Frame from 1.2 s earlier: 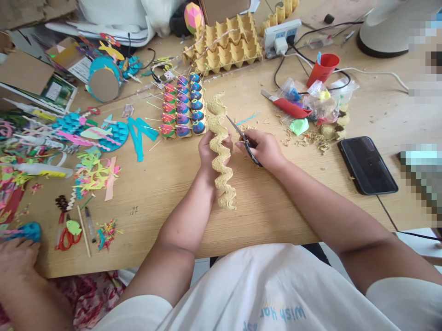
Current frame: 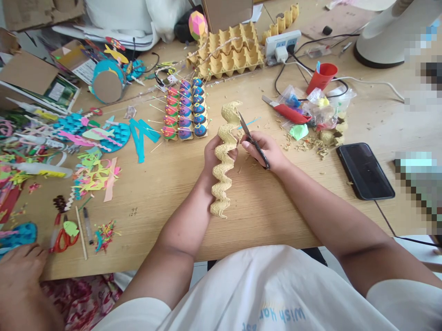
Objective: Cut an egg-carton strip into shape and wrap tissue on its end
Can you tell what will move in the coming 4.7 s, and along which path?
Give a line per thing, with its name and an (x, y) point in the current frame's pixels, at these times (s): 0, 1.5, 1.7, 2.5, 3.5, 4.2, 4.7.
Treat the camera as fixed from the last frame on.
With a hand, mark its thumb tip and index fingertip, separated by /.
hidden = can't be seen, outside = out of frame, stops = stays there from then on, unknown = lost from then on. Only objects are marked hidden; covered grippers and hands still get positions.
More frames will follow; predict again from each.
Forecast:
yellow egg-carton strip: (224, 159) hidden (229, 159) (249, 153) (256, 146) (226, 143) (221, 143)
black-handled scissors: (250, 139) (254, 135) (263, 128) (273, 119) (281, 115) (250, 136) (248, 138)
right hand: (239, 145)/(243, 147) (239, 140)/(249, 143) (248, 128)/(256, 136) (253, 125)/(260, 122) (262, 118)/(264, 114) (238, 146)/(243, 133) (244, 144)/(244, 135)

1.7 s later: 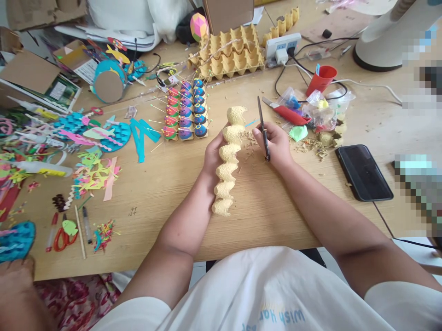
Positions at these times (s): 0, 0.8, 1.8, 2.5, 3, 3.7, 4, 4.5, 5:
yellow egg-carton strip: (229, 159) (249, 153) (256, 147) (226, 143) (221, 143) (219, 141) stops
black-handled scissors: (263, 129) (272, 120) (280, 117) (249, 137) (248, 139) (247, 141) (246, 142) (246, 141) (248, 138)
left hand: (226, 122)/(237, 124) (239, 132)/(237, 118) (244, 133)/(247, 122) (218, 125)/(228, 125) (217, 126)/(226, 121) (207, 120)/(219, 114) (205, 120)/(217, 113) (206, 124)/(215, 113) (212, 126)/(217, 115)
right hand: (248, 128)/(255, 136) (253, 126)/(260, 123) (262, 119)/(264, 115) (238, 146)/(243, 134) (244, 144)/(244, 135) (239, 145)/(243, 141) (239, 147)/(243, 143) (239, 146)/(244, 143) (239, 146)/(243, 137)

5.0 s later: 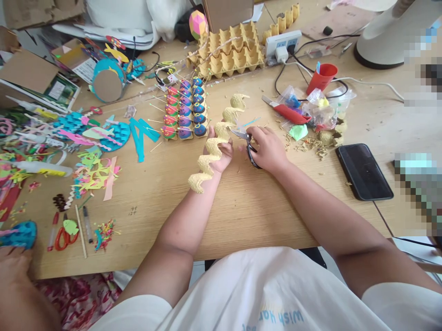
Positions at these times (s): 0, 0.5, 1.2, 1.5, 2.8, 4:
yellow egg-carton strip: (218, 139) (218, 139) (216, 140) (216, 140) (232, 141) (230, 136)
black-handled scissors: (247, 138) (248, 137) (248, 138) (247, 138) (255, 131) (247, 138)
left hand: (211, 125)/(217, 115) (218, 129)/(223, 118) (219, 127)/(223, 120) (219, 129)/(221, 124) (221, 126)/(227, 118) (216, 125)/(224, 118)
right hand: (238, 146)/(243, 137) (244, 142)/(246, 135) (242, 142)/(247, 137) (241, 142)/(247, 138) (242, 135)/(247, 132) (241, 143)/(243, 138)

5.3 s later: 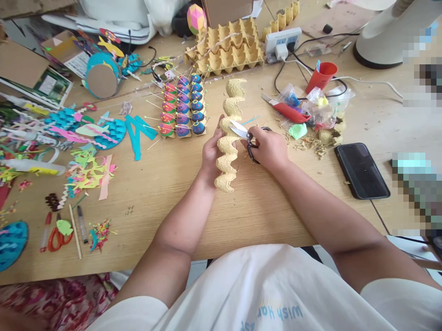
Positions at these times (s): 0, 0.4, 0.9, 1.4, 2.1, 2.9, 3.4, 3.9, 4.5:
yellow egg-carton strip: (229, 135) (233, 138) (245, 140) (249, 145) (254, 147) (252, 143) (237, 134) (232, 130) (228, 129)
black-handled scissors: (248, 137) (263, 124) (274, 121) (281, 117) (285, 119) (289, 121) (284, 120) stops
left hand: (219, 121)/(226, 115) (226, 126)/(227, 116) (239, 133)/(238, 120) (245, 136)/(243, 124) (241, 131)/(245, 125) (266, 153)/(260, 122) (242, 133)/(225, 117) (241, 128)/(228, 111) (235, 126)/(230, 114)
right hand: (242, 140)/(247, 137) (246, 126)/(255, 131) (260, 117)/(260, 121) (265, 114)/(268, 119) unknown

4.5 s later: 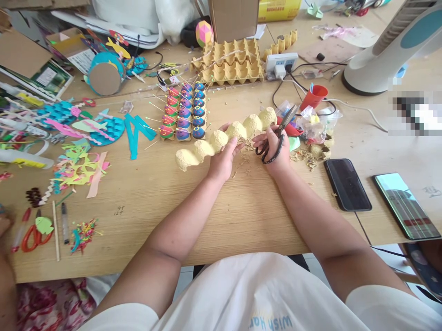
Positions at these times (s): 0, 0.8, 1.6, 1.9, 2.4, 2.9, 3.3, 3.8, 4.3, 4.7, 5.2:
yellow egg-carton strip: (228, 136) (211, 131) (212, 130) (217, 132) (216, 132) (216, 131) (213, 133) (213, 136) (225, 128) (235, 117) (237, 120)
black-handled scissors: (278, 131) (261, 140) (257, 138) (261, 137) (259, 138) (259, 137) (273, 134) (281, 130) (259, 139) (263, 136) (266, 133)
left hand: (234, 135)/(230, 123) (209, 128)/(216, 129) (209, 124)/(217, 129) (218, 128)/(220, 128) (219, 127)/(219, 124) (220, 127)/(220, 124) (213, 129)/(216, 128) (214, 133)/(218, 126) (220, 126)/(233, 135) (222, 125)/(237, 130) (237, 132)/(235, 134)
right hand: (266, 121)/(270, 132) (243, 140)/(253, 142) (241, 139)/(252, 145) (246, 135)/(254, 144) (246, 136)/(251, 145) (247, 136)/(252, 145) (263, 124)/(264, 135) (273, 120)/(268, 128) (242, 146)/(247, 144) (243, 145)/(251, 138) (247, 137)/(254, 135)

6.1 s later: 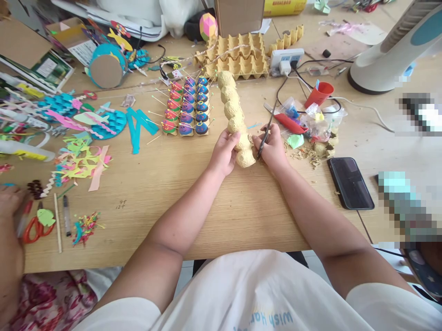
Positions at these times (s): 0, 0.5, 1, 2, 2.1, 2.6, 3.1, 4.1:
yellow egg-carton strip: (235, 120) (238, 125) stops
black-handled scissors: (267, 130) (266, 128) (271, 128) (260, 155) stops
left hand: (241, 127)/(239, 127) (236, 123)/(244, 124) (238, 128)/(245, 128) (231, 124)/(249, 126) (232, 125)/(249, 127) (232, 126)/(248, 124) (231, 125)/(246, 124) (230, 124)/(244, 123)
right hand: (247, 135)/(262, 130) (254, 128)/(258, 128) (257, 123)/(264, 118) (250, 163)/(255, 144) (249, 163)/(255, 144) (249, 164)/(253, 145) (250, 161)/(255, 146) (250, 162)/(253, 149)

